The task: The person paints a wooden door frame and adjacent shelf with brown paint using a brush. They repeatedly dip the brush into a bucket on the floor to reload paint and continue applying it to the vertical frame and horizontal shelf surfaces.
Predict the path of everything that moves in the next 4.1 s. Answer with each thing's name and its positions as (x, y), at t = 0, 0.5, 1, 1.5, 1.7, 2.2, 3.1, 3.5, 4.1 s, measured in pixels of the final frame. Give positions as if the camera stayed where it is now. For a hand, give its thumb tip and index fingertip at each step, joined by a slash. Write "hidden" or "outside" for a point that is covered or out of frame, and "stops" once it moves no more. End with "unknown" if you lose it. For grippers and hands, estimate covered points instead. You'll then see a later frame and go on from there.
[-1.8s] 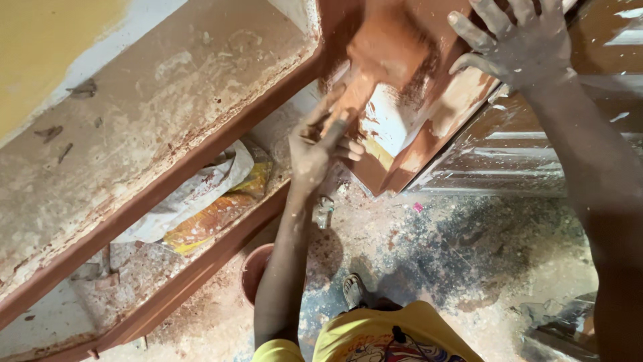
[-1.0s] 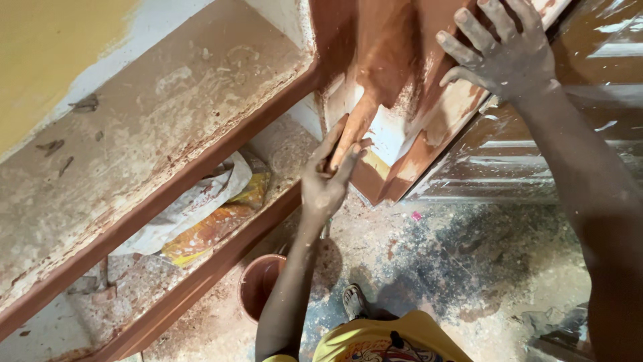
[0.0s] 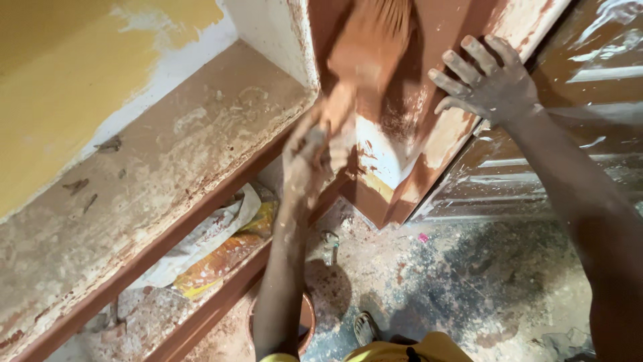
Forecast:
wide paintbrush coated in brown paint: (354, 72) (363, 54) (365, 128) (364, 2) (368, 119) (354, 22) (358, 46) (353, 70) (371, 142)
left hand: (322, 130)/(322, 104) (325, 96)/(327, 70) (337, 149)/(341, 130) (318, 79)/(316, 44) (335, 133)/(346, 117) (315, 89)/(312, 52) (319, 105)/(320, 85) (323, 132)/(318, 103) (315, 158)/(350, 141)
right hand: (441, 112)/(434, 75) (438, 101)/(435, 56) (454, 36)/outside (462, 6)/outside outside (470, 11)/outside (478, 2)/outside outside (475, 2)/outside

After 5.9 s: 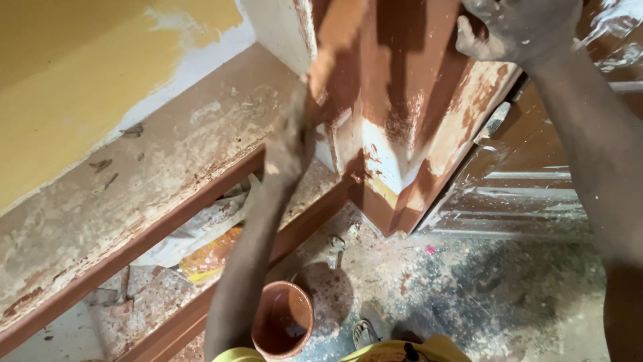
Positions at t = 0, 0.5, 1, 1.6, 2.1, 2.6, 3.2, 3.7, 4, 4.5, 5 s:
wide paintbrush coated in brown paint: (330, 45) (363, 104) (371, 201) (321, 283) (325, 281) (328, 272) (322, 290) (330, 279) (363, 228) (391, 164) (387, 170)
left hand: (306, 116)/(315, 86) (311, 156)/(336, 127) (332, 234)/(343, 209) (322, 304)/(329, 301) (331, 310)/(333, 306) (343, 306)/(345, 304) (345, 303)/(347, 298) (349, 305)/(346, 297) (375, 266)/(367, 255) (376, 196)/(374, 184) (375, 177)/(364, 165)

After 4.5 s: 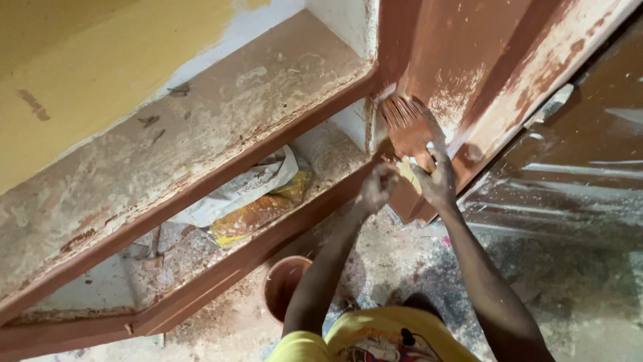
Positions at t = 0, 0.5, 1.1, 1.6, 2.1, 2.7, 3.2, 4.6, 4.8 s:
wide paintbrush coated in brown paint: (415, 143) (408, 152) (456, 81) (422, 152) (446, 87) (427, 131) (417, 144) (418, 146) (437, 122)
left hand: (397, 174)/(396, 163) (398, 155)/(388, 144) (394, 140)/(379, 128) (395, 179)/(385, 167) (398, 185)/(384, 172) (376, 180)/(366, 173) (396, 186)/(386, 177) (397, 198)/(387, 194) (395, 189)/(384, 183)
right hand: (412, 164)/(432, 145) (417, 170)/(424, 145) (450, 126)/(472, 92) (425, 171)/(424, 152) (445, 125)/(457, 98) (435, 158)/(436, 135) (423, 167)/(422, 146) (427, 164)/(424, 151) (454, 152)/(451, 138)

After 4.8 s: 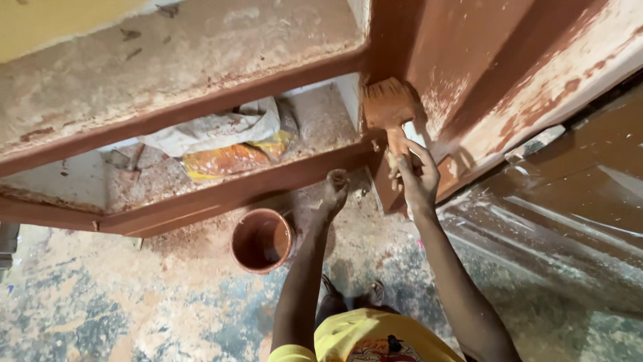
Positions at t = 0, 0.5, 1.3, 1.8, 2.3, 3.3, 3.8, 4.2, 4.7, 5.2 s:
wide paintbrush coated in brown paint: (392, 121) (380, 168) outside outside outside (389, 10) outside outside outside hidden
left hand: (351, 176)/(343, 165) (359, 192)/(353, 182) (349, 39)/(351, 6) outside outside outside outside outside outside outside
right hand: (397, 158)/(401, 142) (379, 179)/(380, 171) (573, 5)/outside (548, 45)/outside outside outside outside outside (532, 27)/outside outside

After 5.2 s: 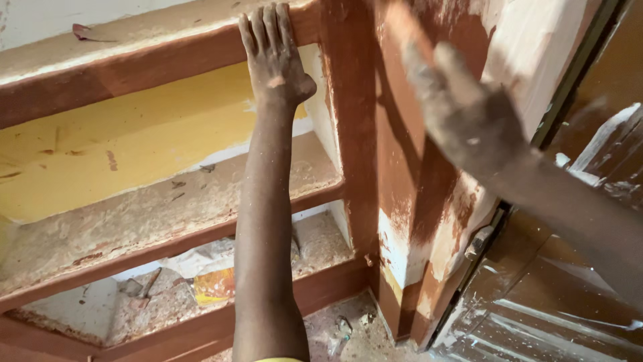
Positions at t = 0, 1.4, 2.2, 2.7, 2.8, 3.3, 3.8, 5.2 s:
wide paintbrush coated in brown paint: (400, 18) (403, 21) (373, 55) (382, 94) (390, 32) (375, 144) (371, 121) (369, 128)
left hand: (298, 73)/(274, 3) (300, 79)/(279, 8) (304, 77)/(283, 15) (306, 77)/(284, 15) (303, 77)/(283, 9) (304, 71)/outside (305, 70)/outside (318, 165)/(314, 134)
right hand: (422, 73)/(417, 61) (433, 53)/(412, 30) (408, 106)/(400, 84) (424, 133)/(418, 107) (431, 85)/(430, 66) (406, 160)/(394, 146) (402, 139)/(396, 131) (418, 164)/(397, 148)

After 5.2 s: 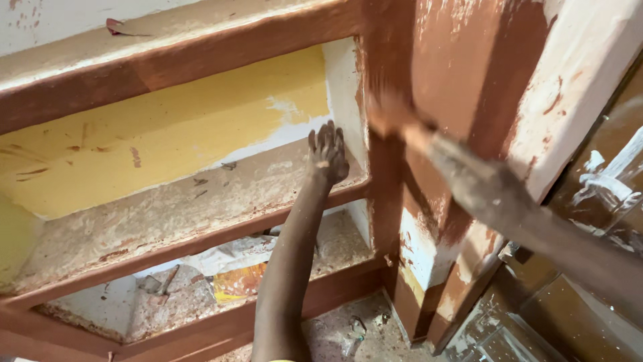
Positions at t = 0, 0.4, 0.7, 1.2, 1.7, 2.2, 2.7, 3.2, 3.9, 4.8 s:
wide paintbrush coated in brown paint: (404, 123) (403, 108) (388, 152) (426, 75) (400, 210) (404, 154) (413, 130) (398, 204) (395, 210) (386, 222)
left hand: (340, 159)/(337, 127) (360, 199)/(343, 164) (357, 200)/(343, 161) (355, 203)/(345, 161) (353, 203)/(344, 161) (354, 199)/(341, 159) (350, 201)/(337, 159) (349, 203)/(337, 159) (347, 203)/(339, 160) (344, 203)/(338, 161)
right hand: (454, 161)/(432, 144) (446, 151)/(429, 131) (439, 192)/(404, 173) (455, 144)/(453, 127) (443, 224)/(414, 204) (455, 201)/(423, 177) (459, 174)/(440, 156) (427, 240)/(409, 220) (422, 246)/(402, 226) (419, 264)/(407, 240)

